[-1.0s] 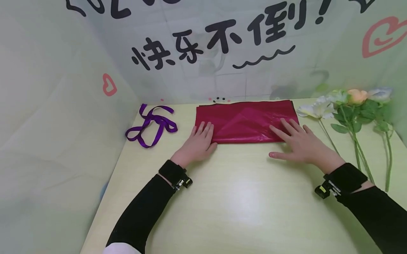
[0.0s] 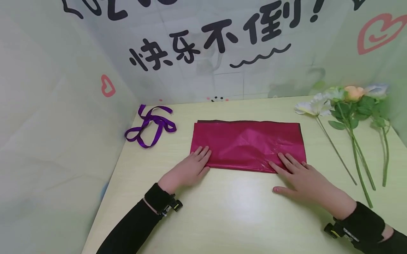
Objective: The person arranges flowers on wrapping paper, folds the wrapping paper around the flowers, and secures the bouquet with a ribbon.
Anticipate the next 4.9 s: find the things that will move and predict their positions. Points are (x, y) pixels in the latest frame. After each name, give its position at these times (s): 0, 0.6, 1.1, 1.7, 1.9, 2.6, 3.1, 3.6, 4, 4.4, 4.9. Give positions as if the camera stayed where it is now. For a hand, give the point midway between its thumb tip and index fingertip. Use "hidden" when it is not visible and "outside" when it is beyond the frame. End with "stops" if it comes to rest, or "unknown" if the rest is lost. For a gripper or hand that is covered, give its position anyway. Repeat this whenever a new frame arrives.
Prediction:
magenta and dark purple wrapping paper: (248, 145) (254, 153) (247, 159) (245, 162) (247, 165) stops
left hand: (208, 158) (206, 156) (215, 150) (224, 150) (225, 151) (219, 144) (218, 147) (215, 146) (216, 149) stops
right hand: (265, 174) (260, 193) (247, 207) (257, 174) (260, 166) (265, 163) (265, 158) (272, 147) (269, 149) stops

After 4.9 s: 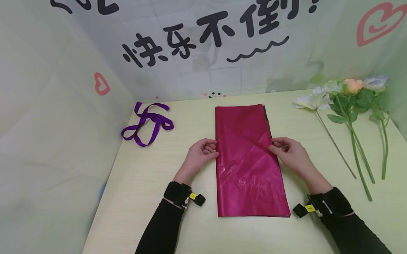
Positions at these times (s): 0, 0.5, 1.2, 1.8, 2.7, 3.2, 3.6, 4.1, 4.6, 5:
magenta and dark purple wrapping paper: (247, 159) (250, 158) (238, 163) (232, 162) (247, 158) (249, 156) (252, 159) (252, 162) (248, 162) (251, 165)
left hand: (215, 148) (215, 146) (210, 135) (192, 130) (195, 135) (203, 142) (202, 160) (209, 143) (211, 149) (202, 160)
right hand: (265, 143) (260, 143) (226, 161) (240, 170) (249, 165) (251, 160) (252, 156) (252, 161) (257, 160) (271, 148)

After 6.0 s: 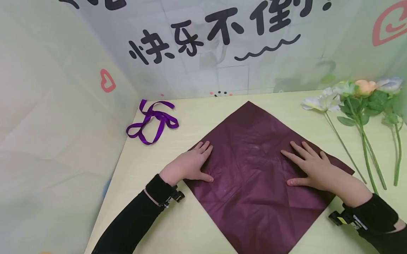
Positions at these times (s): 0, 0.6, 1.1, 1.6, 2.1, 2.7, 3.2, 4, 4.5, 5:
pale green rose: (361, 127) (361, 127) (361, 127) (361, 127) (361, 127) (362, 127) (362, 126) (268, 121) (255, 126) (254, 126)

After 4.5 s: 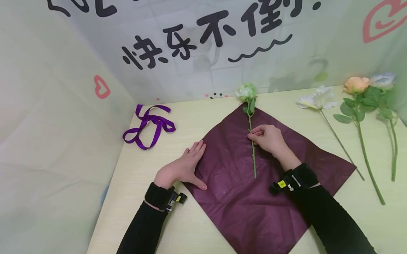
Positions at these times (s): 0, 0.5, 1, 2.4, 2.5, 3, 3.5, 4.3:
peach rose: (359, 129) (359, 129) (359, 129) (359, 129) (359, 128) (359, 128) (377, 107) (302, 104)
right hand: (246, 134) (245, 134) (244, 134) (359, 126) (355, 129) (352, 132) (366, 108) (292, 108)

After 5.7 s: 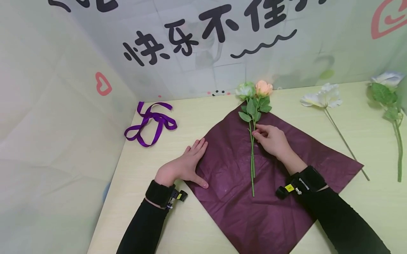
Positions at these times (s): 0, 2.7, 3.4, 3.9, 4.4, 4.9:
lavender rose: (395, 120) hidden (280, 106) (249, 125) (249, 127) (246, 128)

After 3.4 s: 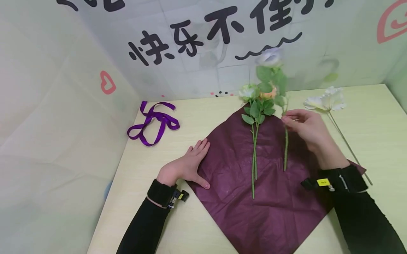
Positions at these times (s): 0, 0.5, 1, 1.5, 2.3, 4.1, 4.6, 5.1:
lavender rose: (284, 108) (252, 126) (252, 129) (249, 129) stops
right hand: (277, 117) (247, 130) (249, 137) (247, 140) (246, 141) (336, 137) unknown

